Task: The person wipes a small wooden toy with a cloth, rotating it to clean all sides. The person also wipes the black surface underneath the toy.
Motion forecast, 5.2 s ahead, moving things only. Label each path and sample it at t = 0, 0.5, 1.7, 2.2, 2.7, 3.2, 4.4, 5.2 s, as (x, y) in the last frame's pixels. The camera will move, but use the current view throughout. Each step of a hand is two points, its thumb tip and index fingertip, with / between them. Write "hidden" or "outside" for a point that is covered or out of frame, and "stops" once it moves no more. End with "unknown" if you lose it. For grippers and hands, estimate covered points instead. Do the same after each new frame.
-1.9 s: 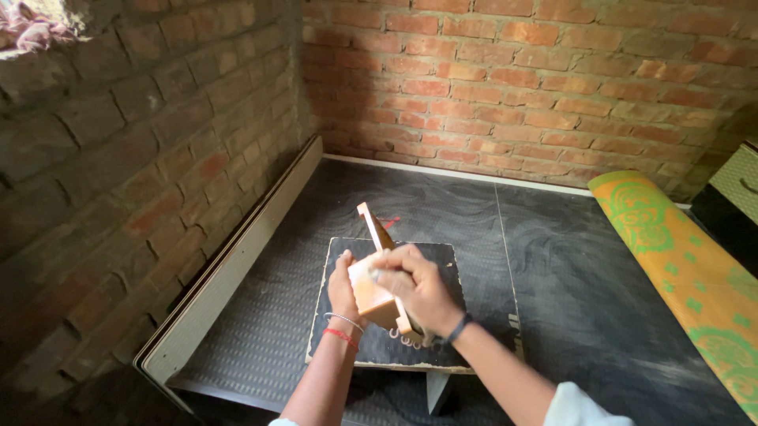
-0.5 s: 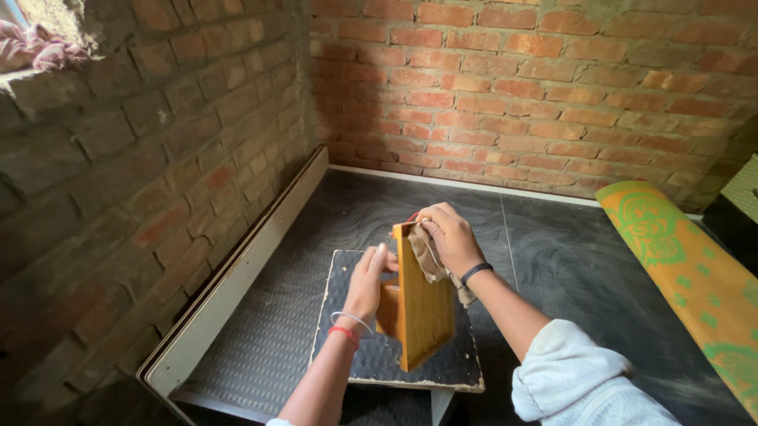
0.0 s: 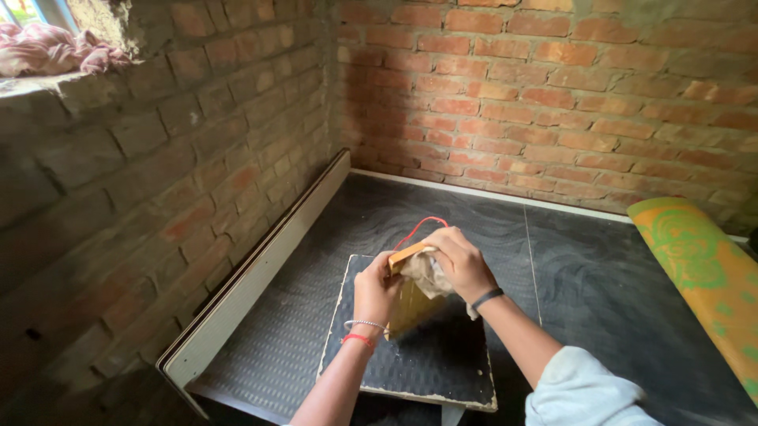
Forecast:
beige cleaning cloth: (429, 275) (404, 277) (394, 269) (447, 271) (422, 274) (442, 315) (410, 276) (398, 274)
left hand: (404, 276)/(399, 255) (400, 281)/(391, 266) (397, 279)/(395, 269) (406, 281)/(400, 268) (384, 300)/(380, 294) (381, 305)/(366, 283) (359, 286)/(379, 279) (366, 281)/(383, 275)
right hand: (433, 250)/(430, 242) (391, 250)/(387, 243) (392, 247)/(389, 244) (446, 225)/(443, 228) (434, 246)/(436, 240) (442, 302)/(438, 285) (406, 267)/(402, 254) (397, 253)/(395, 242)

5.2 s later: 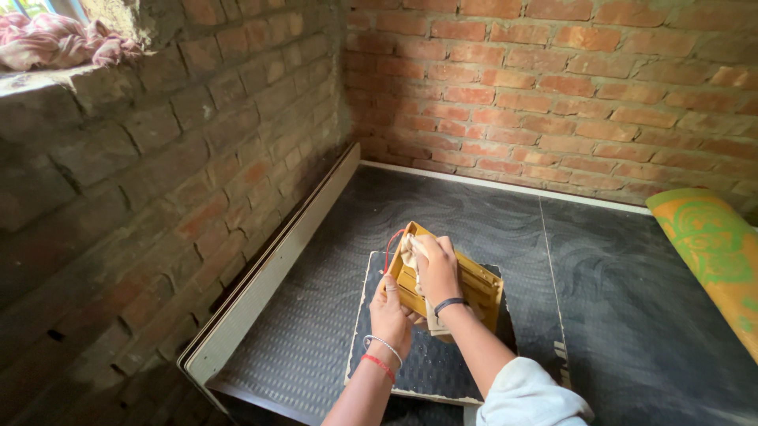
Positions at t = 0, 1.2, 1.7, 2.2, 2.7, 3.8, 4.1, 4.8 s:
wooden slatted holder with bear sticker and red cord: (444, 284) (428, 302) (430, 306) (423, 279) (427, 280) (351, 310) (337, 317) (333, 302)
beige cleaning cloth: (420, 272) (432, 284) (450, 292) (451, 305) (477, 297) (459, 319) (476, 309) (383, 282)
left hand: (387, 280)/(405, 274) (414, 265)/(412, 253) (407, 263)/(409, 253) (406, 263)/(417, 235) (371, 261)/(362, 248) (316, 283)/(335, 300) (317, 301)/(325, 303) (312, 292)/(319, 293)
right hand: (419, 251)/(416, 239) (430, 241)/(434, 239) (452, 256)/(452, 261) (414, 257)/(412, 249) (463, 250)/(452, 242) (460, 339)/(463, 308) (473, 325)/(481, 297) (398, 306)/(386, 279)

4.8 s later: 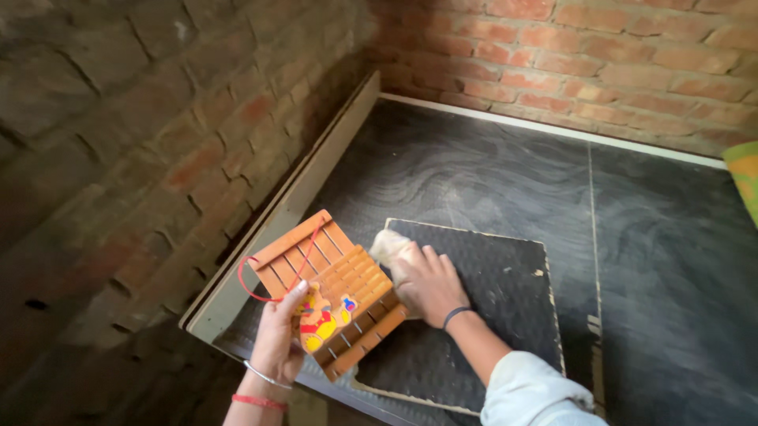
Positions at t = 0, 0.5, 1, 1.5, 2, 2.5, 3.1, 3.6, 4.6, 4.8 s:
wooden slatted holder with bear sticker and red cord: (328, 295) (328, 293) (315, 301) (318, 296) (318, 292) (352, 291) (348, 294) (343, 294) (359, 296) (357, 298)
beige cleaning cloth: (394, 260) (447, 317) (497, 252) (410, 247) (387, 362) (472, 314) (466, 240) (377, 244) (493, 255) (451, 242)
left hand: (301, 284)/(312, 282) (297, 282)/(313, 281) (281, 296)/(299, 293) (285, 294)/(296, 289) (282, 286)/(297, 285) (315, 281)/(334, 281) (310, 285)/(325, 285) (305, 284)/(322, 288) (322, 282)/(334, 280) (320, 285)/(326, 287)
right hand: (411, 290)/(398, 257) (454, 345)/(455, 305) (489, 266)/(500, 239) (406, 265)/(407, 236) (383, 351)/(374, 319) (473, 356)/(474, 314) (456, 263)/(465, 236) (387, 287)/(382, 257) (478, 276)/(490, 248) (443, 270)/(447, 243)

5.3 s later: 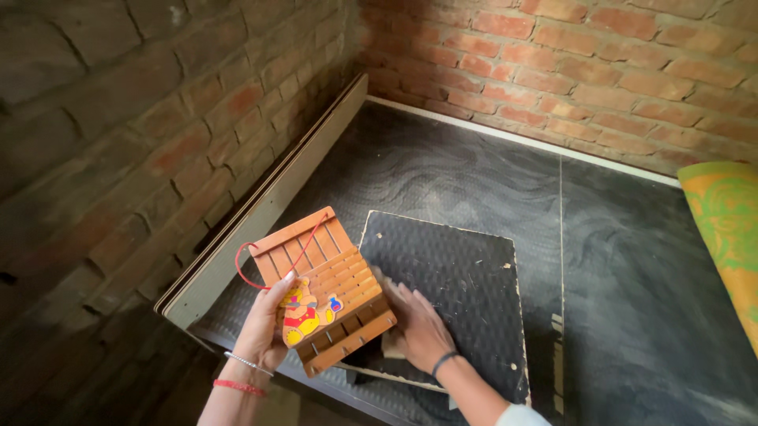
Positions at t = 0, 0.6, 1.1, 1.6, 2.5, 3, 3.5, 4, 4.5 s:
wooden slatted holder with bear sticker and red cord: (321, 290) (302, 282) (297, 281) (302, 292) (335, 288) (320, 293) (316, 275) (329, 280) (340, 277)
beige cleaning cloth: (391, 325) (431, 314) (396, 313) (432, 242) (487, 284) (410, 251) (391, 339) (436, 352) (479, 282)
left hand: (288, 276)/(303, 281) (271, 275)/(284, 276) (264, 272)/(279, 275) (270, 285)/(284, 285) (303, 273)/(318, 277) (281, 279)/(290, 287) (274, 261)/(294, 267) (284, 261)/(305, 266) (300, 259)/(319, 265)
right hand: (396, 334)/(388, 290) (416, 319)/(429, 280) (361, 307)/(349, 285) (417, 245)/(425, 218) (469, 280)/(489, 256) (389, 255)/(399, 227) (347, 337)/(349, 314) (394, 360)/(390, 320) (456, 289)/(467, 260)

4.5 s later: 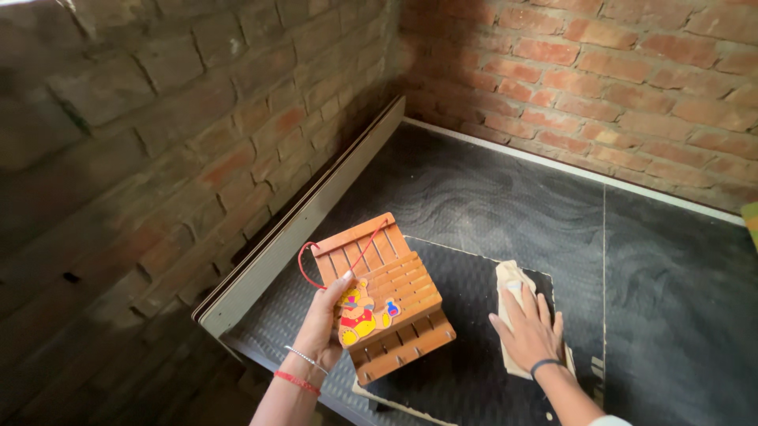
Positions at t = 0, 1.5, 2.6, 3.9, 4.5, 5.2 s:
wooden slatted holder with bear sticker and red cord: (383, 296) (363, 317) (405, 320) (440, 303) (440, 312) (442, 309)
beige cleaning cloth: (518, 314) (466, 313) (518, 282) (436, 310) (504, 311) (518, 333)
left hand: (346, 275)/(362, 282) (327, 293)/(346, 298) (379, 290)/(387, 296) (409, 294)/(406, 301) (410, 288)/(409, 295) (413, 286)/(410, 284)
right hand: (493, 319)/(506, 290) (445, 320)/(456, 290) (495, 277)/(509, 258) (452, 334)/(435, 308) (517, 293)/(504, 278) (534, 313)/(523, 295)

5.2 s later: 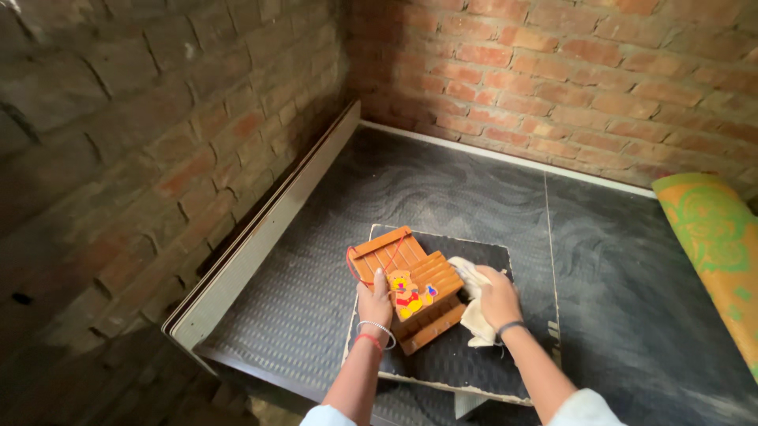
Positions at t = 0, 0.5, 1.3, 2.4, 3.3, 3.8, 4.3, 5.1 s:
wooden slatted holder with bear sticker and red cord: (407, 289) (424, 237) (421, 231) (417, 247) (416, 246) (404, 245) (416, 244) (427, 243)
beige cleaning cloth: (476, 302) (470, 295) (484, 293) (490, 284) (476, 222) (418, 253) (455, 259) (459, 273)
left hand: (379, 269)/(376, 269) (412, 259)/(394, 221) (410, 266)/(371, 207) (402, 281)/(391, 236) (395, 282)/(383, 231) (397, 282)/(383, 241) (402, 280)/(393, 236) (414, 281)/(400, 229)
right hand: (489, 282)/(478, 267) (458, 266)/(457, 243) (473, 266)/(469, 247) (470, 250)/(468, 223) (469, 177)/(472, 188) (413, 235)/(416, 220) (440, 247)/(432, 229) (450, 246)/(443, 243)

